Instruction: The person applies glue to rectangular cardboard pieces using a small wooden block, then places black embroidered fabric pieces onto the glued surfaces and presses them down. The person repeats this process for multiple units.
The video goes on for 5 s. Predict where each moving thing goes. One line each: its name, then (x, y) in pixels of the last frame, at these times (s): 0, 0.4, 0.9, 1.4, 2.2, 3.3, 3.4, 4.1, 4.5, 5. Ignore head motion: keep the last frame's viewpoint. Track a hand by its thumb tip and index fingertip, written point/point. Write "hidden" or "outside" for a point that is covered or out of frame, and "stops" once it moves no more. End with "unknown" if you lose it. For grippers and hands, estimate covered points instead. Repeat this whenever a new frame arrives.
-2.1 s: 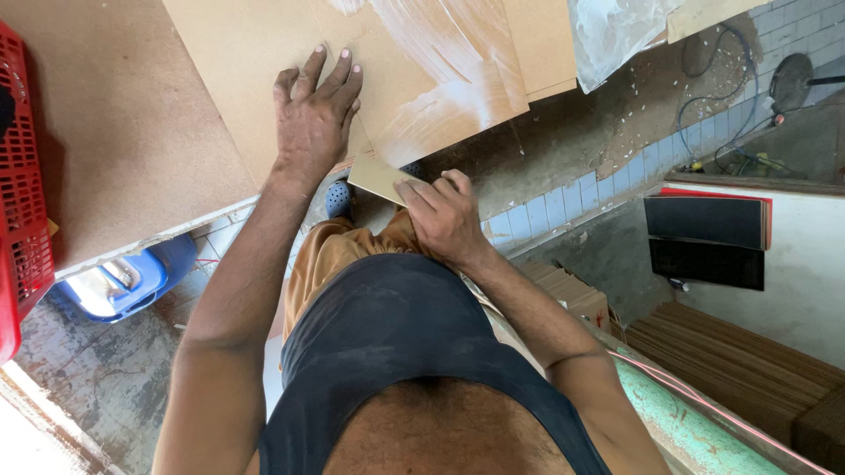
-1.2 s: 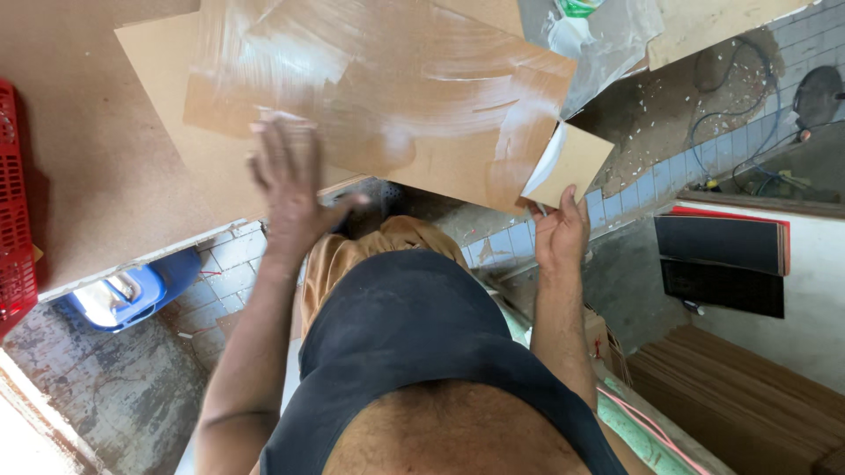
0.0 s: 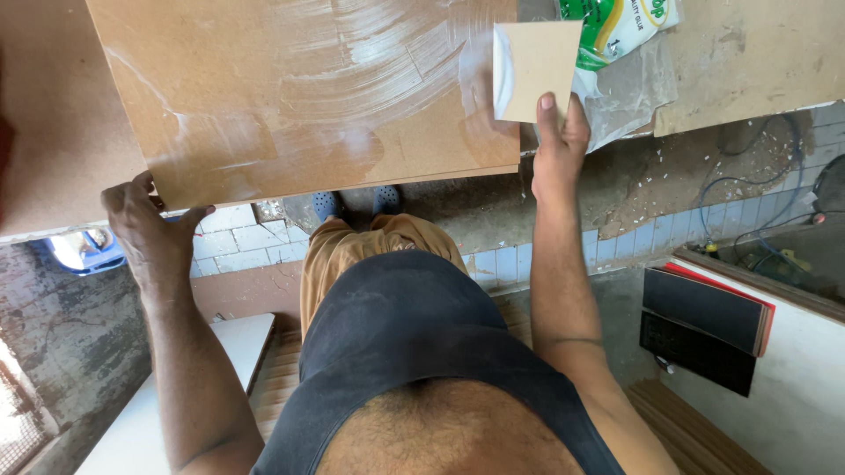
small tan glue spreader block: (535, 70) (435, 208) (457, 115) (355, 151) (655, 113) stops
rectangular brown cardboard panel: (317, 73) (317, 82) (318, 94) (306, 79) (294, 85) (296, 112) (316, 104) (382, 116) stops
left hand: (207, 211)/(157, 184) (205, 208)/(158, 188) (203, 210)/(161, 200) (193, 207)/(158, 187) (168, 211)/(122, 185) (192, 214)/(131, 195) (215, 226)/(148, 189) outside outside (18, 184)/(7, 150)
right hand: (547, 101)/(541, 89) (455, 218)/(449, 207) (463, 151)/(464, 144) (369, 179)/(371, 178) (512, 171)/(538, 144) (478, 175)/(501, 169) (493, 171)/(519, 156) (484, 215)/(503, 211) (482, 259)/(494, 254) (414, 231)/(420, 220)

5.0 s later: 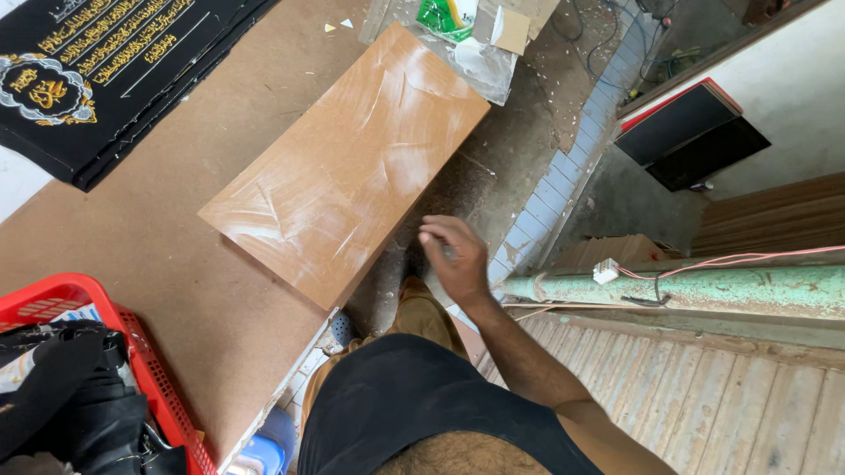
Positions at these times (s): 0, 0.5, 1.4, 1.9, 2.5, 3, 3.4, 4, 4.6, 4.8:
black fabric with gold embroidery: (94, 428) (140, 412) (323, 359) (406, 291) (414, 267) (346, 223) (327, 214) (330, 215) (331, 216) (334, 209)
left hand: (168, 393)/(152, 373) (295, 407)/(297, 380) (252, 391)/(227, 370) (276, 399)/(259, 389) (263, 420)/(239, 430) (166, 301)/(161, 299) (163, 268)/(149, 260) (166, 275)/(162, 276) (160, 297)/(171, 300) (181, 310)/(191, 311)
right hand: (424, 236)/(423, 226) (209, 303)/(197, 330) (402, 277)/(393, 262) (525, 182)/(521, 175) (547, 119)/(542, 114) (444, 56)/(444, 59) (396, 57)/(399, 54) (388, 57)/(391, 55) (410, 78)/(416, 73) (434, 84)/(441, 89)

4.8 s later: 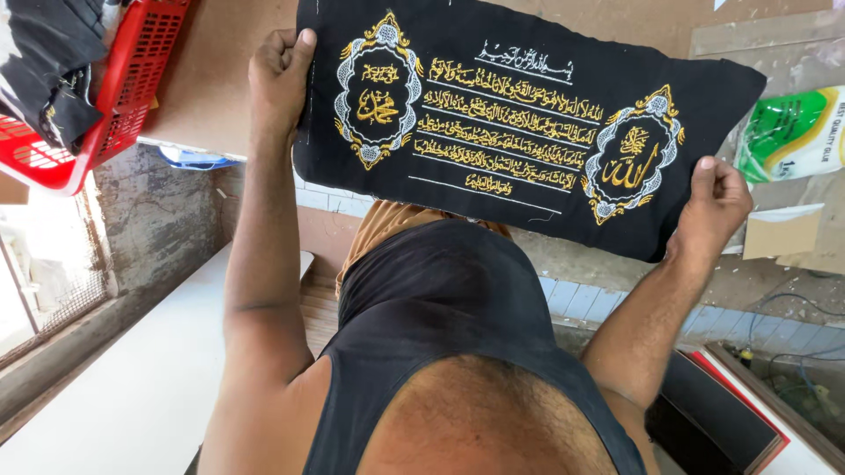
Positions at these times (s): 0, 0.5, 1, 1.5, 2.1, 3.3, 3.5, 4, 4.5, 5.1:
left hand: (308, 34)/(313, 41) (318, 44)/(311, 50) (313, 51)/(297, 45) (440, 98)/(382, 7) (444, 93)/(382, 12) (445, 79)/(386, 2) (449, 72)/(389, 3) (572, 152)/(534, 76) (646, 191)/(636, 123) (675, 191)/(644, 116)
right hand: (707, 161)/(702, 170) (725, 174)/(713, 167) (754, 188)/(747, 187) (627, 140)/(715, 96) (630, 147)/(716, 101) (488, 161)/(563, 91) (521, 170)/(598, 121) (705, 210)/(676, 209) (682, 205)/(660, 216) (663, 208)/(635, 210)

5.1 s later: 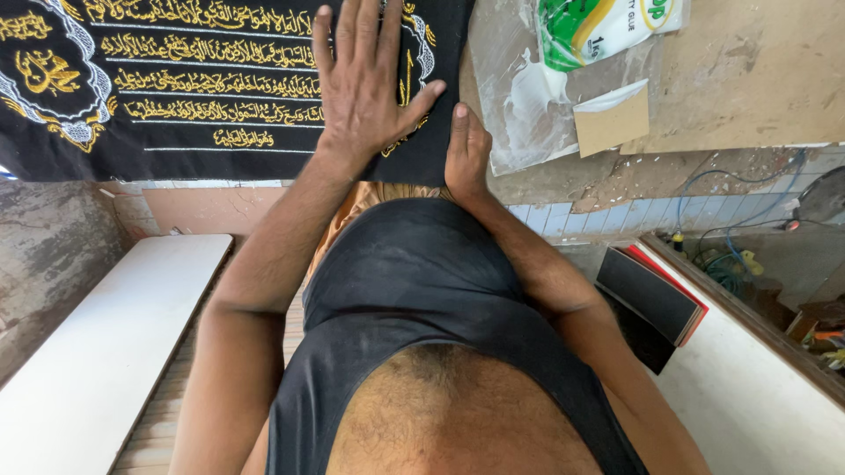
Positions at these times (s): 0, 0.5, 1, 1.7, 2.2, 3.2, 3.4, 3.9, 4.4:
black fabric with gold embroidery: (218, 55) (211, 65) (211, 62) (208, 64) (211, 66) (209, 64) (221, 64) (264, 61) (275, 51)
left hand: (447, 85)/outside (462, 94)/outside (465, 98)/outside (441, 200)/(460, 140) (436, 198)/(459, 162) (444, 202)/(464, 137) (447, 195)/(438, 109) (450, 155)/(466, 103) outside
right hand: (463, 110)/(447, 120) outside outside outside outside unknown

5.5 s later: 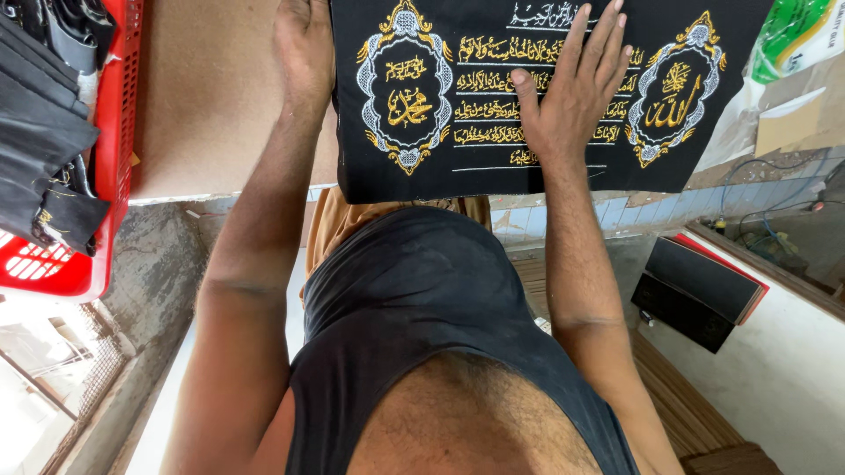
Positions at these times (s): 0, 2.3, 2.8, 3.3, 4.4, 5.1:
black fabric with gold embroidery: (541, 92) (531, 91) (515, 75) (529, 77) (570, 87) (551, 92)
left hand: outside/(330, 1) (322, 105)/(333, 122) (316, 100)/(330, 120) (315, 102)/(332, 106) (336, 92)/(335, 99) (469, 32)/outside

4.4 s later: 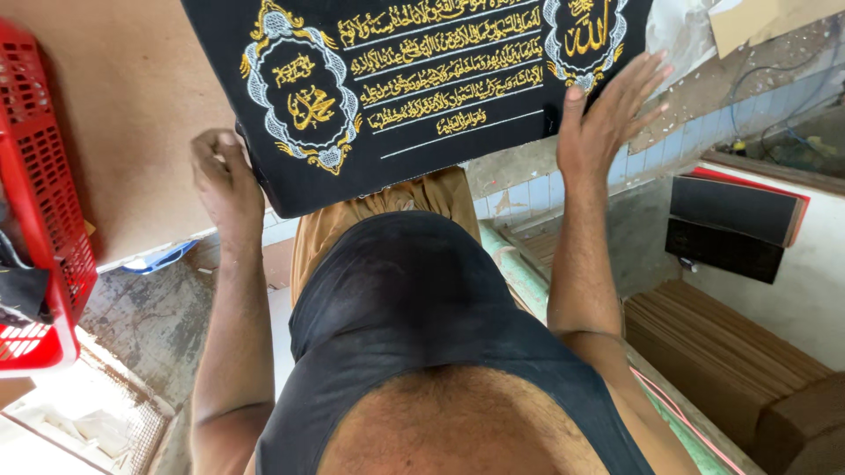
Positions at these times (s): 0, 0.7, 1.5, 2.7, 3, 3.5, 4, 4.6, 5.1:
black fabric with gold embroidery: (436, 59) (422, 70) (434, 56) (401, 57) (397, 51) (381, 66) (394, 53) (398, 49) outside
left hand: (218, 134)/(225, 140) (311, 41)/outside (314, 26)/outside (334, 210)/(267, 186) (412, 230)/(372, 210) (371, 174)/(367, 173) (383, 163)/(387, 168) (393, 165)/(400, 170) outside
right hand: (566, 86)/(636, 48) outside (553, 96)/(638, 64) (531, 89)/(616, 49) (530, 95)/(614, 51) (541, 120)/(617, 63) (620, 148)/(634, 125) (631, 136)/(633, 119) (513, 93)/(516, 74)

